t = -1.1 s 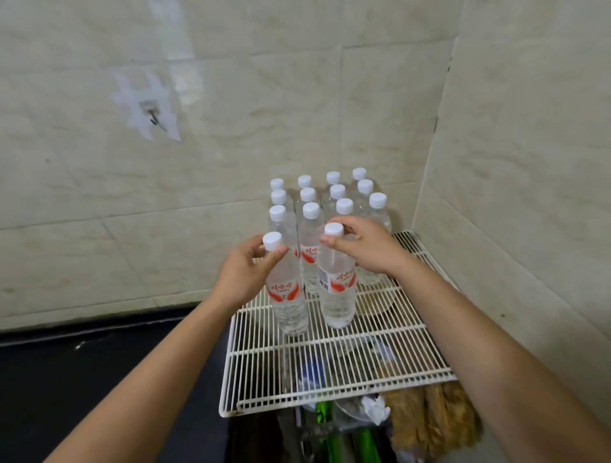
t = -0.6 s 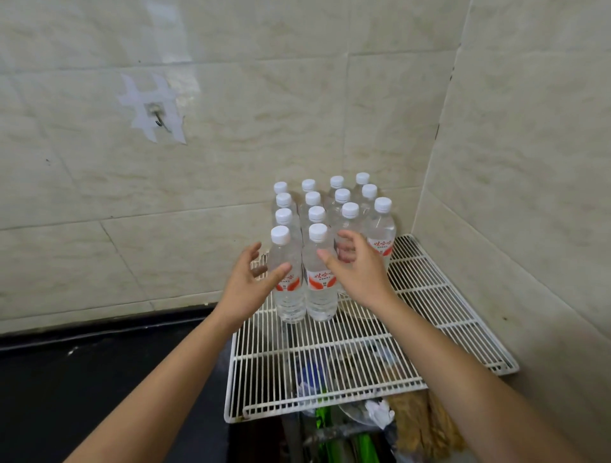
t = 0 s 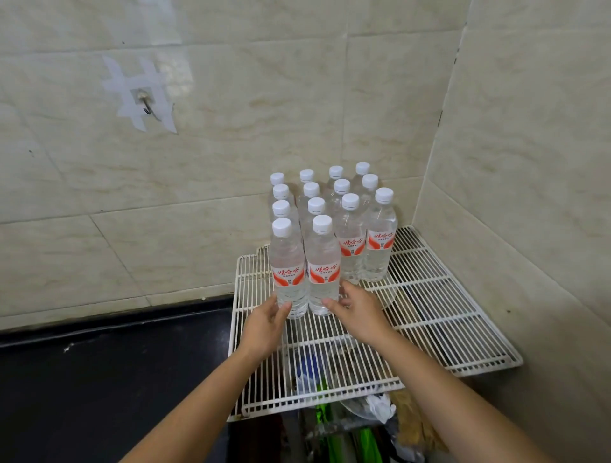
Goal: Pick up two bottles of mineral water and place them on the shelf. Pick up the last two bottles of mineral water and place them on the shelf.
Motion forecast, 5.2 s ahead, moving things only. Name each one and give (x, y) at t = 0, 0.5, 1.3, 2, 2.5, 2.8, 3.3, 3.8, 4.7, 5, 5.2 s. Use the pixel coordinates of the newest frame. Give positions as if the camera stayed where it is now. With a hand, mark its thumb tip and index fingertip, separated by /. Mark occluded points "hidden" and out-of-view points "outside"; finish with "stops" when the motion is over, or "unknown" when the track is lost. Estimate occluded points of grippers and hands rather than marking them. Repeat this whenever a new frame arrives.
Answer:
left hand: (291, 304)/(291, 292) (296, 308)/(285, 289) outside outside outside outside outside outside outside outside outside
right hand: (321, 298)/(324, 279) (327, 303)/(341, 279) outside outside outside outside outside outside outside outside outside

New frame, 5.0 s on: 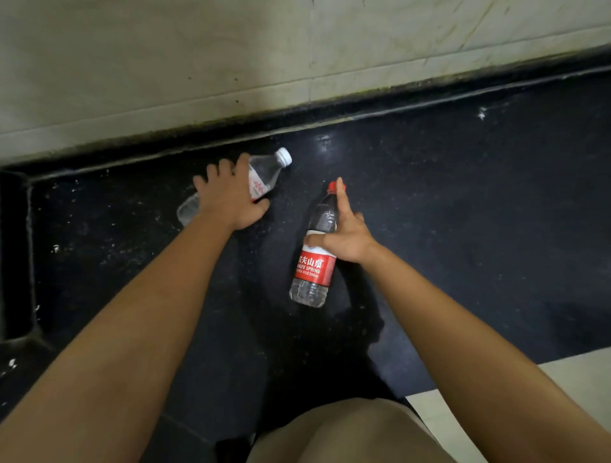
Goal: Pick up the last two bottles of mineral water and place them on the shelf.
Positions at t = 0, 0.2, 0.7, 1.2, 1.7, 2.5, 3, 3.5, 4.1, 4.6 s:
white-capped water bottle: (235, 188) (236, 250) (236, 323) (268, 347) outside hidden hidden outside outside outside
red-capped water bottle: (318, 246) (323, 255) (331, 314) (401, 378) outside hidden hidden outside outside outside
left hand: (267, 203)/(243, 155) (258, 250)/(229, 222) (249, 340)/(213, 304) (291, 362)/(265, 333) outside unknown
right hand: (310, 239)/(345, 178) (307, 251)/(335, 187) (315, 324)/(349, 278) (379, 380)/(407, 329) outside unknown

